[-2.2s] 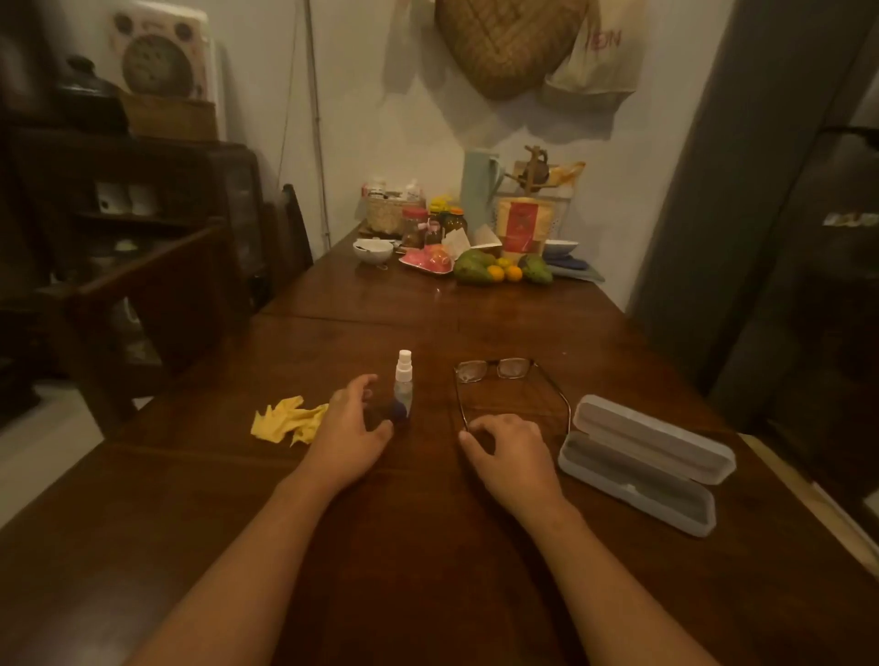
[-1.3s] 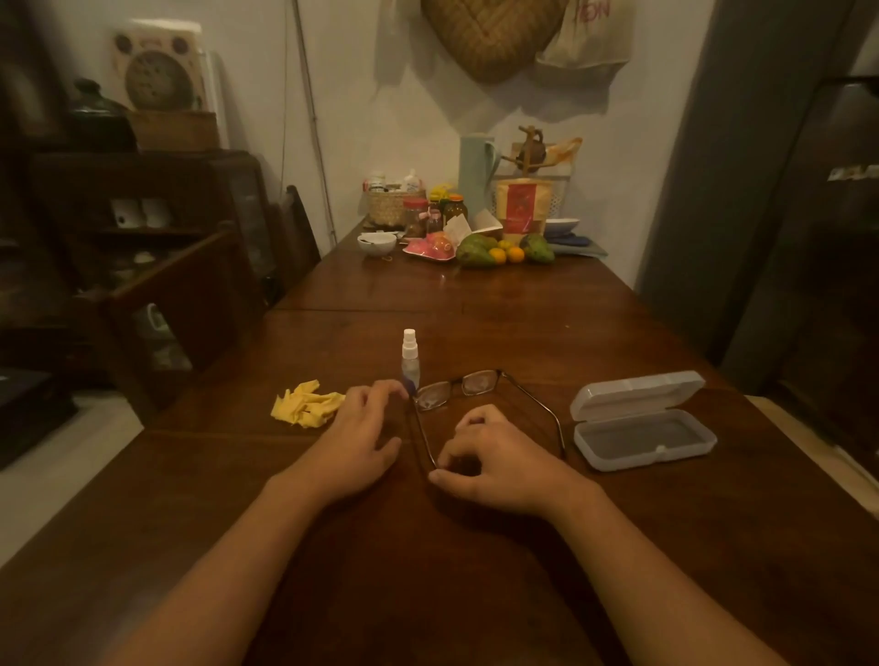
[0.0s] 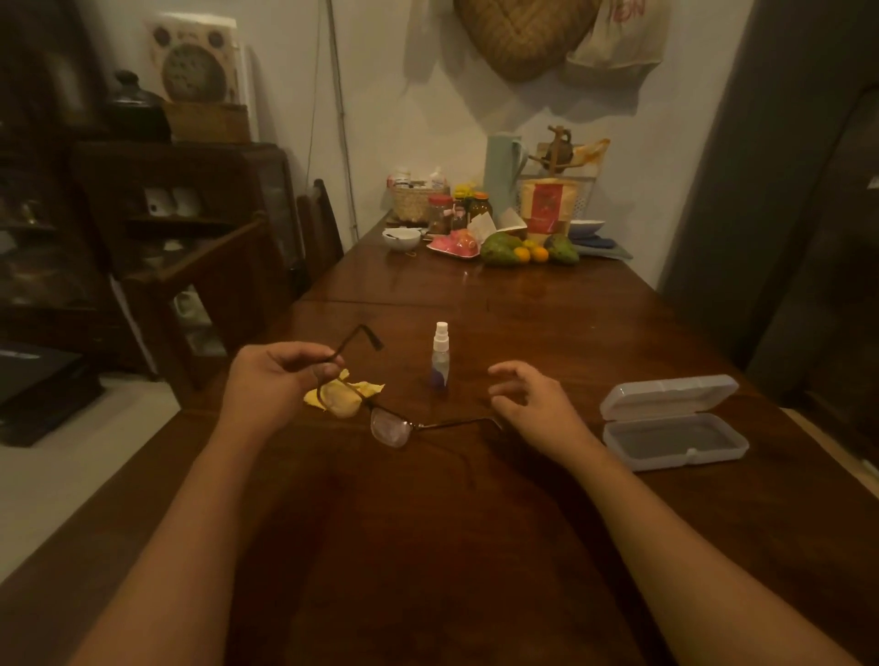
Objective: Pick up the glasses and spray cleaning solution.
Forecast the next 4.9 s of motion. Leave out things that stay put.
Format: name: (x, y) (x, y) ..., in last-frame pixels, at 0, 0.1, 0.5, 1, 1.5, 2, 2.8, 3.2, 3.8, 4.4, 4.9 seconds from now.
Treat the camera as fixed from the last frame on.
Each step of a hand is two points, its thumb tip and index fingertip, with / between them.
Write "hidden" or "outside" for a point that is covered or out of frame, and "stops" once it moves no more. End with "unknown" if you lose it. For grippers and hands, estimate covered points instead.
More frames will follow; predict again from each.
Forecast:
dark-framed glasses: (374, 408) (365, 407) (356, 389) (369, 379) (379, 368) (404, 369) (439, 377) (438, 378) (444, 382) (462, 388) (465, 386)
small spray bottle: (439, 357) (439, 357) (439, 354) (495, 382) (487, 415) (485, 406) (492, 397) (490, 396) (480, 403) (457, 410) (452, 413)
left hand: (330, 368)/(336, 353) (322, 364)/(327, 347) (311, 352)/(314, 337) (313, 335)/(318, 327) (322, 337)/(322, 324) (354, 341)/(350, 327) (387, 351)/(388, 340) (387, 352)/(388, 341) (393, 355)/(395, 345) (406, 368)/(410, 357) (407, 365)/(410, 357)
right hand: (489, 395)/(484, 367) (465, 393)/(472, 342) (428, 362)/(430, 312) (476, 373)/(484, 330) (465, 391)/(470, 361) (462, 398)/(468, 358) (480, 403)/(474, 361) (477, 406)/(474, 354) (465, 416)/(461, 363) (439, 420)/(435, 369) (434, 423)/(430, 375)

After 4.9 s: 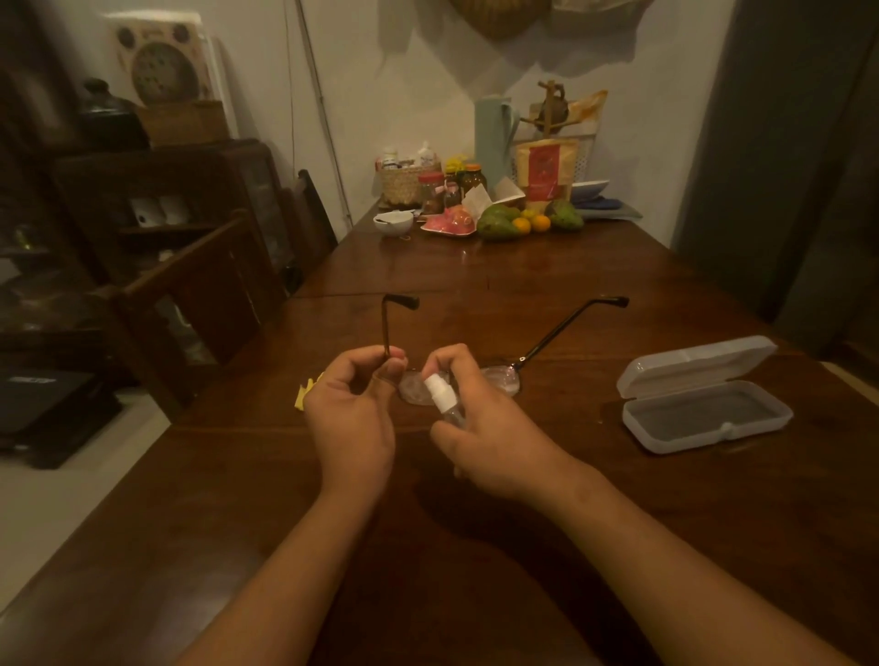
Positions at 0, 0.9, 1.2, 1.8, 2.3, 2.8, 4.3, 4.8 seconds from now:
dark-framed glasses: (460, 378) (408, 385) (420, 387) (427, 395) (420, 398) (422, 362) (463, 373) (413, 364)
small spray bottle: (449, 408) (492, 401) (506, 410) (512, 405) (497, 397) (502, 396) (512, 387) (517, 388)
left hand: (393, 360)/(396, 351) (367, 385)/(373, 375) (382, 415)/(401, 405) (380, 394)/(437, 358) (416, 396)/(425, 380) (408, 371)/(412, 347) (450, 378)/(447, 360) (414, 361)/(405, 358)
right hand: (429, 422)/(417, 370) (470, 396)/(461, 376) (485, 358)/(474, 411) (487, 351)/(489, 410) (469, 343)/(472, 405) (477, 345)/(488, 420) (493, 342)/(513, 403) (493, 340)/(488, 372)

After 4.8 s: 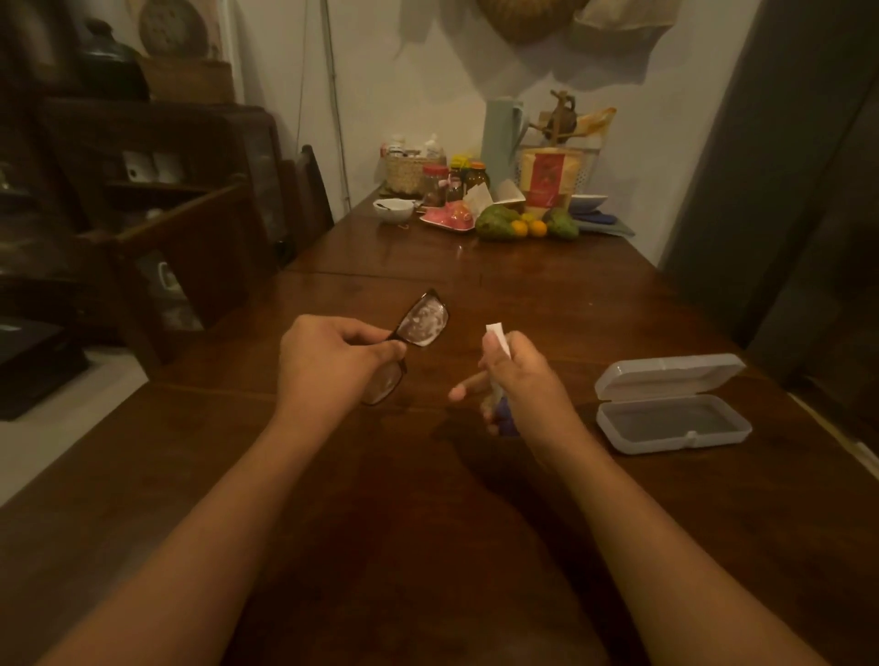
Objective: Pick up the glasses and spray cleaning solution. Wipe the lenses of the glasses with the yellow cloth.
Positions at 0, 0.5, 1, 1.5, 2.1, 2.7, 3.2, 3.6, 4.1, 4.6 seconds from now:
dark-framed glasses: (404, 343) (397, 353) (410, 362) (414, 365) (414, 369) (414, 373) (413, 376) (424, 388) (436, 407) (405, 418)
small spray bottle: (501, 376) (472, 392) (443, 407) (436, 414) (442, 402) (461, 392) (507, 354) (513, 353) stops
left hand: (405, 340)/(397, 336) (399, 348)/(392, 355) (418, 355)/(410, 366) (420, 358)/(413, 368) (419, 361)/(412, 371) (421, 361)/(413, 374) (415, 369)/(407, 374) (419, 387)/(419, 388) (431, 411)/(430, 405) (277, 375)/(265, 353)
right hand: (484, 328)/(475, 359) (457, 338)/(463, 413) (424, 364)/(457, 428) (413, 369)/(447, 430) (422, 360)/(450, 425) (449, 354)/(462, 420) (492, 351)/(478, 351) (503, 356)/(495, 329) (510, 373)/(536, 301) (441, 355)/(411, 340)

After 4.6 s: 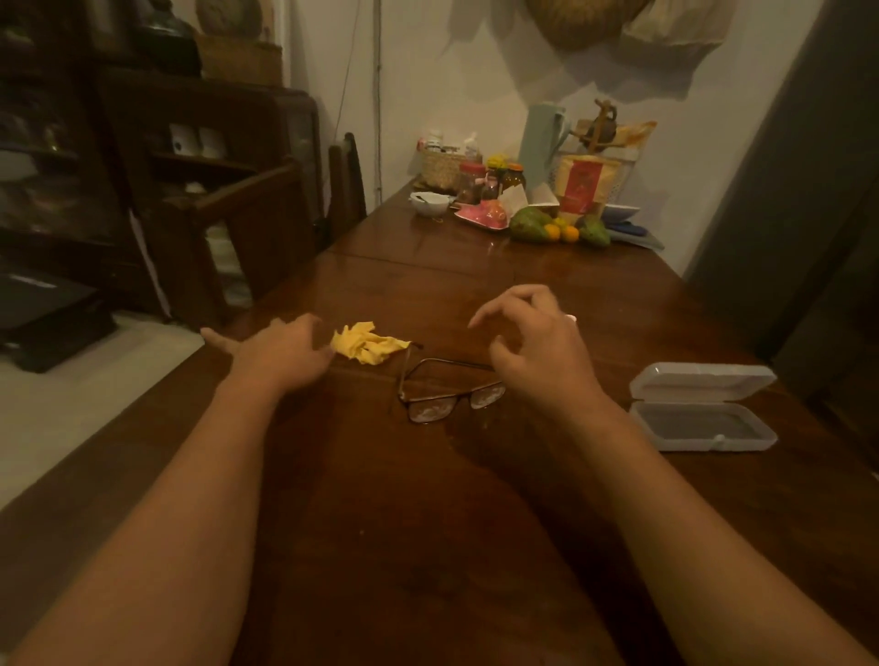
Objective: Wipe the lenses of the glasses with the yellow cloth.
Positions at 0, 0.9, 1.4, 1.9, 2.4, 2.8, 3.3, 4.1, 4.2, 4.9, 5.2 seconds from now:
dark-framed glasses: (453, 395) (453, 395) (453, 395) (453, 395) (453, 395) (473, 390) (477, 370) (487, 376) (488, 376) (487, 378) (494, 380)
yellow cloth: (367, 345) (333, 341) (358, 307) (484, 373) (514, 432) (507, 435) (553, 381) (532, 348) (534, 346) (522, 354) (541, 357)
left hand: (328, 347)/(316, 326) (313, 339)/(312, 324) (317, 341)/(314, 322) (343, 355)/(345, 343) (443, 351)/(455, 349) (474, 395)/(469, 389) (474, 370)/(481, 366) (496, 365)/(511, 364) (496, 361)/(512, 358) (494, 365)/(508, 366) (501, 363)/(513, 373)
right hand: (494, 340)/(470, 323) (346, 345)/(336, 335) (363, 290)/(346, 275) (485, 345)/(470, 334) (494, 451)/(490, 395) (493, 439)/(481, 420) (529, 380)/(524, 360) (531, 372)/(522, 347) (540, 370)/(529, 345) (532, 377)/(518, 351) (547, 361)/(539, 337)

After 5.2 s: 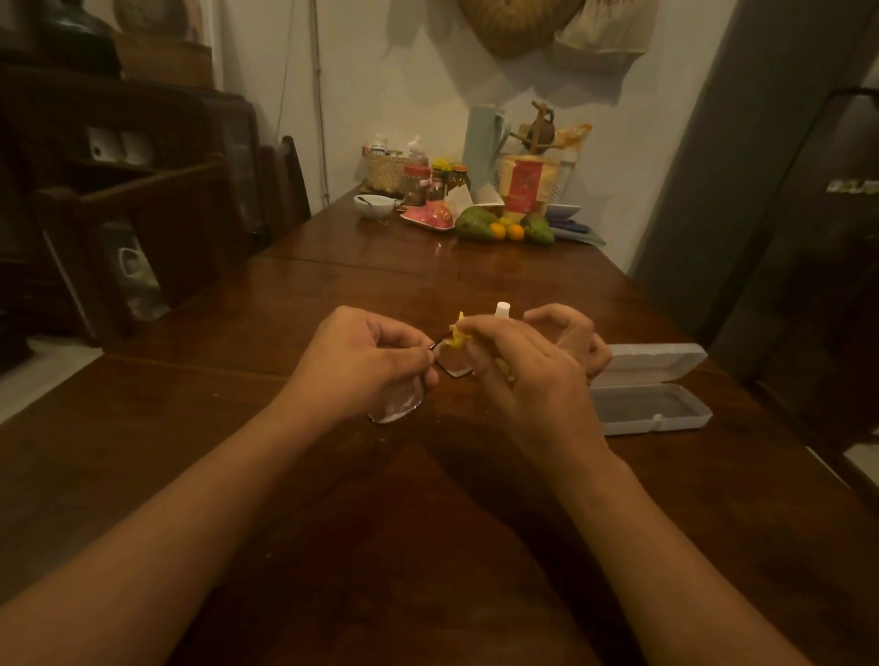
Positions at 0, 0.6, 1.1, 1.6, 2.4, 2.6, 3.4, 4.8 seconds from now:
yellow cloth: (459, 338) (453, 332) (461, 329) (442, 332) (449, 334) (467, 326) (475, 335) (465, 329)
left hand: (427, 353)/(439, 361) (428, 359)/(432, 362) (427, 346)/(441, 341) stops
right hand: (475, 347)/(466, 322) (476, 355)/(466, 331) (477, 345)/(469, 318) (461, 358)/(448, 331) (471, 358)/(453, 329) (484, 343)/(472, 314) (493, 353)/(473, 323) (485, 350)/(467, 322)

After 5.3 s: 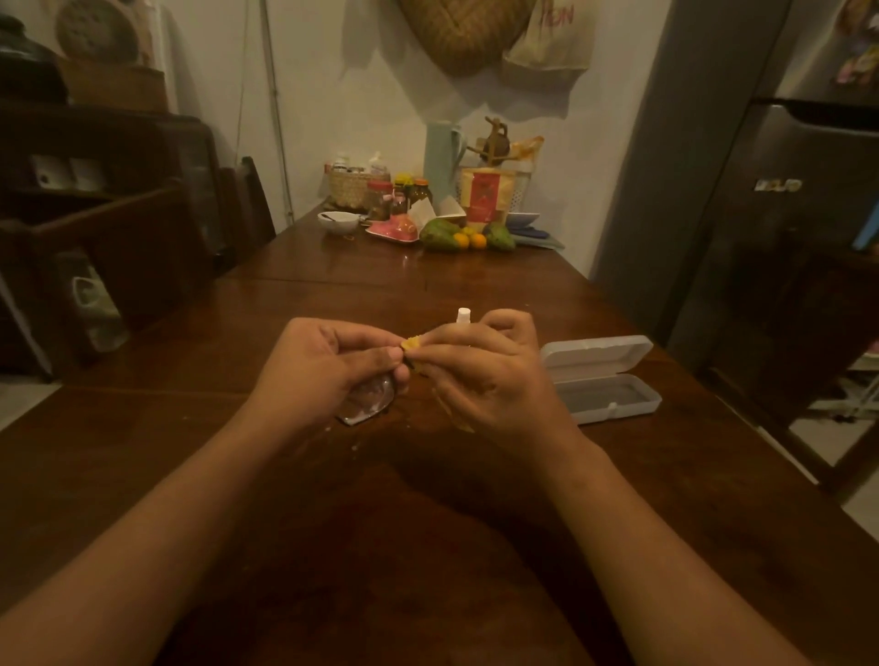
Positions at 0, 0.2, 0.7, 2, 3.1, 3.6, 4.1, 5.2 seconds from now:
yellow cloth: (413, 346) (437, 358) (446, 391) (450, 388) (464, 388) (465, 380) (454, 418) (455, 412)
right hand: (432, 363)/(418, 338) (442, 356)/(429, 326) (446, 358)/(421, 332) (452, 376)/(422, 346) (469, 360)/(443, 331) (470, 352)/(447, 321) (445, 372)/(426, 350) (449, 366)/(430, 339)

